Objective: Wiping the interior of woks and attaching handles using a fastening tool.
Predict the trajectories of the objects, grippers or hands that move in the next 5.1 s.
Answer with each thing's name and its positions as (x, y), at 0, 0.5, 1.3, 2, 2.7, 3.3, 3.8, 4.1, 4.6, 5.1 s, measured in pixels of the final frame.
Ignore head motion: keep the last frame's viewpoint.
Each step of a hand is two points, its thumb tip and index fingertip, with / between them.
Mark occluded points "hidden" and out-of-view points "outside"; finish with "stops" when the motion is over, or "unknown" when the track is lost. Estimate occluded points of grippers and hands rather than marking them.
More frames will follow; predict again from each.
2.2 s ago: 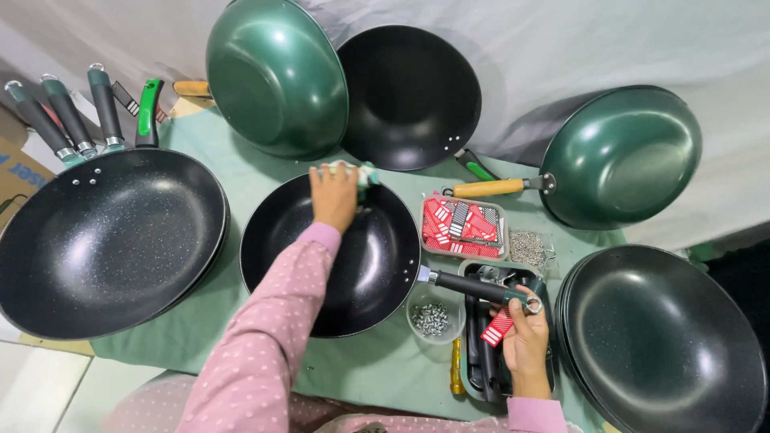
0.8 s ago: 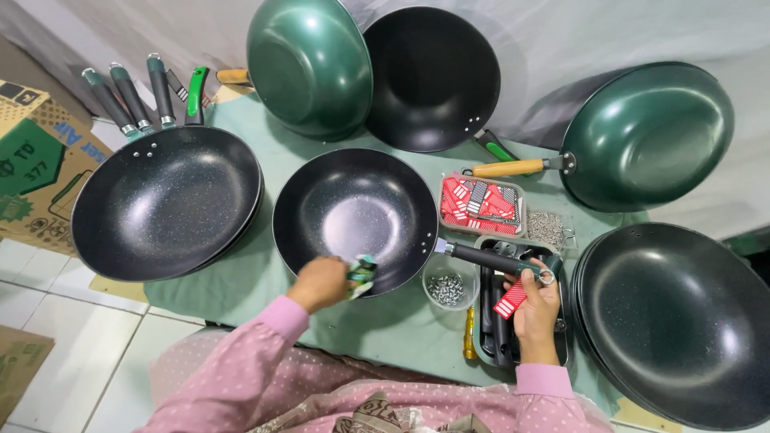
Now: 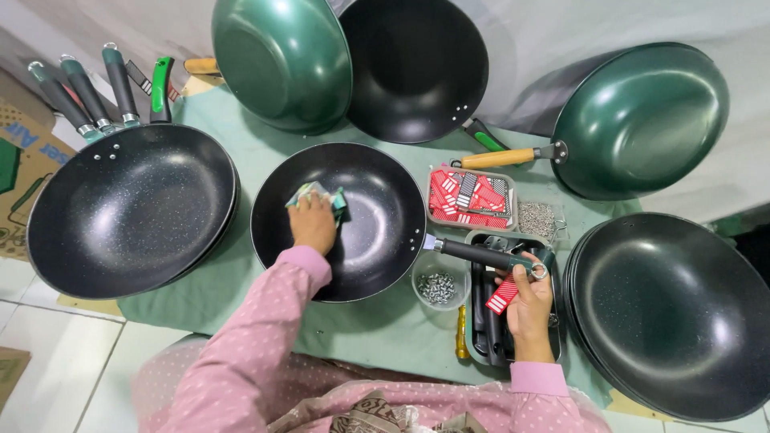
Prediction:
green and white wiping cloth: (321, 198) (358, 249) (342, 250) (373, 178) (356, 270) (359, 196) (352, 270) (408, 239) (336, 183) (359, 265)
left hand: (324, 209)/(325, 199) (352, 260)/(357, 246) (337, 264)/(340, 244) (373, 185)/(377, 171) (341, 275)/(348, 271) (361, 213)/(359, 193) (343, 278)/(346, 266) (398, 256)/(409, 233) (339, 190)/(338, 180) (352, 276)/(353, 264)

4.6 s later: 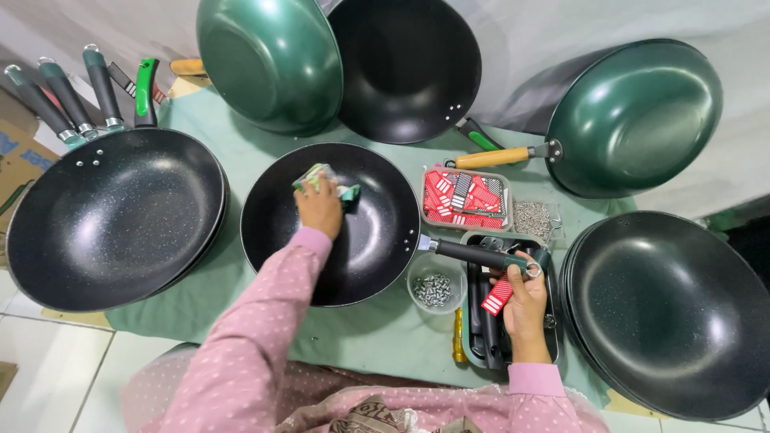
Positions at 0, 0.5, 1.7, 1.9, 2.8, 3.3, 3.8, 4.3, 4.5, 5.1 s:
green and white wiping cloth: (328, 185) (353, 268) (289, 172) (274, 198) (376, 228) (327, 255) (383, 222) (326, 215) (347, 258) (435, 239)
left hand: (331, 192)/(330, 182) (346, 280)/(347, 267) (281, 176)/(273, 154) (264, 203)/(259, 184) (363, 239)/(377, 222) (318, 261)/(315, 257) (378, 242)/(386, 216) (324, 220)/(319, 213) (342, 266)/(338, 254) (429, 259)/(437, 234)

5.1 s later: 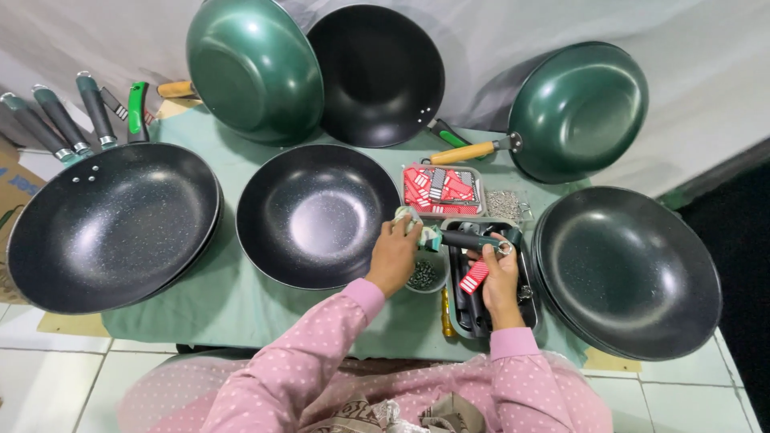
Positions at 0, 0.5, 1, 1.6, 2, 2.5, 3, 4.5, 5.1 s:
green wok with black interior and dark handle: (320, 218) (320, 214) (318, 215) (316, 213) (303, 231) (293, 294) (316, 260) (341, 253) (342, 249)
green and white wiping cloth: (417, 229) (497, 235) (385, 254) (299, 287) (288, 287) (233, 278) (296, 159) (310, 200) (353, 247)
left hand: (413, 248)/(419, 223) (504, 249)/(514, 239) (378, 272)/(382, 244) (284, 288)/(290, 276) (268, 282)/(277, 274) (217, 273)/(223, 257) (283, 174)/(278, 153) (310, 211)/(302, 200) (363, 271)/(356, 239)
right hand: (488, 246)/(495, 234) (533, 249)/(503, 232) (482, 252)/(493, 231) (489, 242)/(496, 227) (485, 231)/(502, 210) (503, 236)/(526, 207) (503, 251)/(523, 228) (494, 243)/(509, 232) (495, 243)/(510, 232)

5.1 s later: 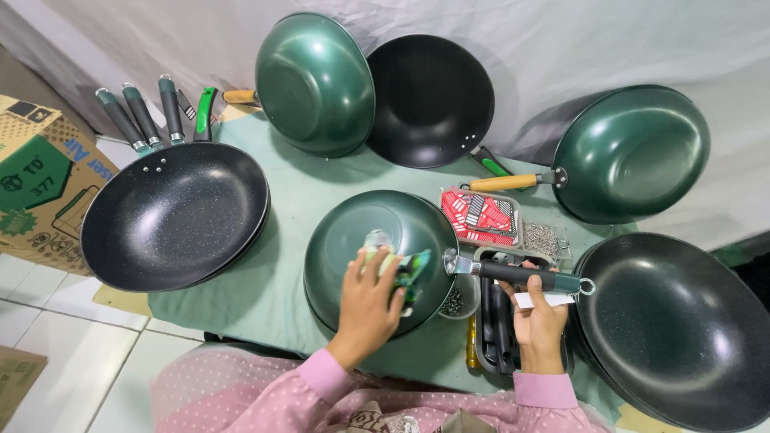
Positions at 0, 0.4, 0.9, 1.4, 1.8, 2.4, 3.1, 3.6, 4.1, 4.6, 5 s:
green and white wiping cloth: (397, 263) (400, 219) (326, 228) (371, 275) (422, 224) (352, 187) (389, 230) (453, 209) (392, 174) (320, 215) (334, 272)
left hand: (403, 288)/(401, 256) (406, 236)/(397, 215) (330, 240)/(317, 235) (382, 304)/(369, 263) (424, 242)/(428, 224) (350, 196)/(346, 198) (390, 242)/(373, 237) (440, 211)/(442, 200) (384, 177)/(385, 178) (321, 219)/(317, 225) (346, 298)/(323, 281)
right hand: (537, 280)/(553, 271) (538, 278)/(552, 271) (537, 267)/(554, 260) (540, 256)/(549, 249) (536, 243)/(548, 235) (536, 238)/(547, 230) (535, 236)/(546, 229) (536, 232)/(550, 222) (537, 234)/(549, 225) (539, 234)/(554, 227) (540, 233)/(558, 228)

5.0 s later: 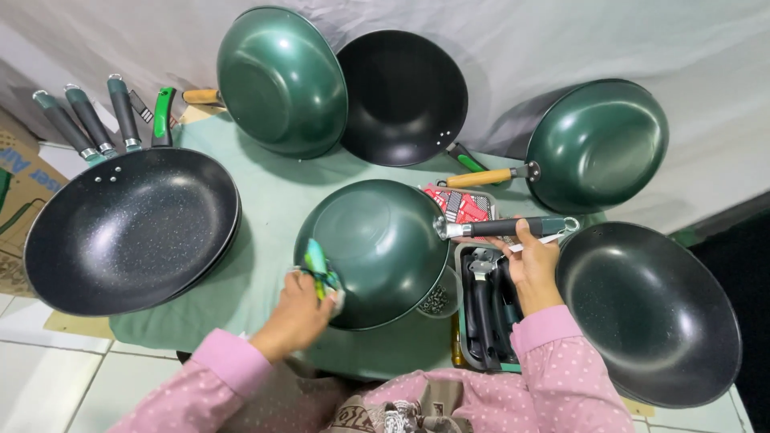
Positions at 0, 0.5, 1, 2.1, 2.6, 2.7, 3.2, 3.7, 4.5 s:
green and white wiping cloth: (320, 272) (408, 239) (386, 187) (423, 216) (419, 167) (403, 159) (322, 181) (315, 240) (333, 192)
left hand: (334, 298)/(308, 282) (409, 271)/(420, 239) (393, 207)/(384, 191) (423, 245)/(428, 205) (411, 173)/(408, 167) (395, 167)/(392, 161) (324, 189)/(317, 193) (327, 258)/(303, 256) (340, 207)/(326, 191)

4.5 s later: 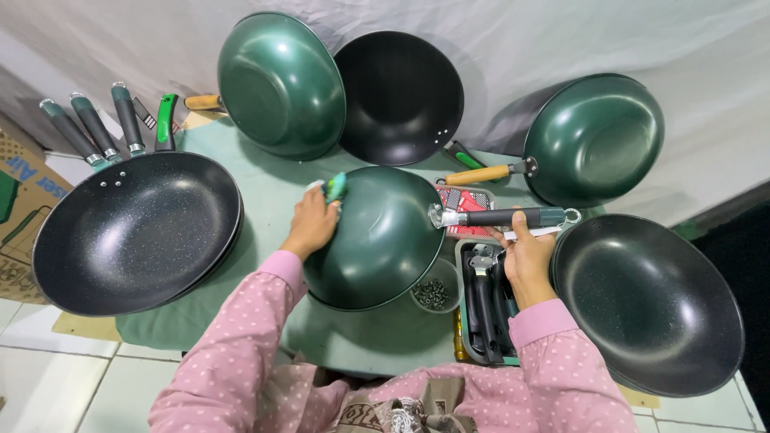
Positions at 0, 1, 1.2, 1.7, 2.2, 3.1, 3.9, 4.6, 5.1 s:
green and white wiping cloth: (331, 190) (415, 234) (432, 206) (423, 164) (343, 162) (333, 272) (359, 201) (372, 223) (379, 199)
left hand: (338, 205)/(324, 190) (418, 270)/(430, 234) (443, 236)/(446, 203) (422, 170)/(409, 173) (343, 167)/(339, 176) (355, 297)/(321, 262) (366, 217)/(359, 195) (382, 243)/(373, 212) (382, 221)/(381, 193)

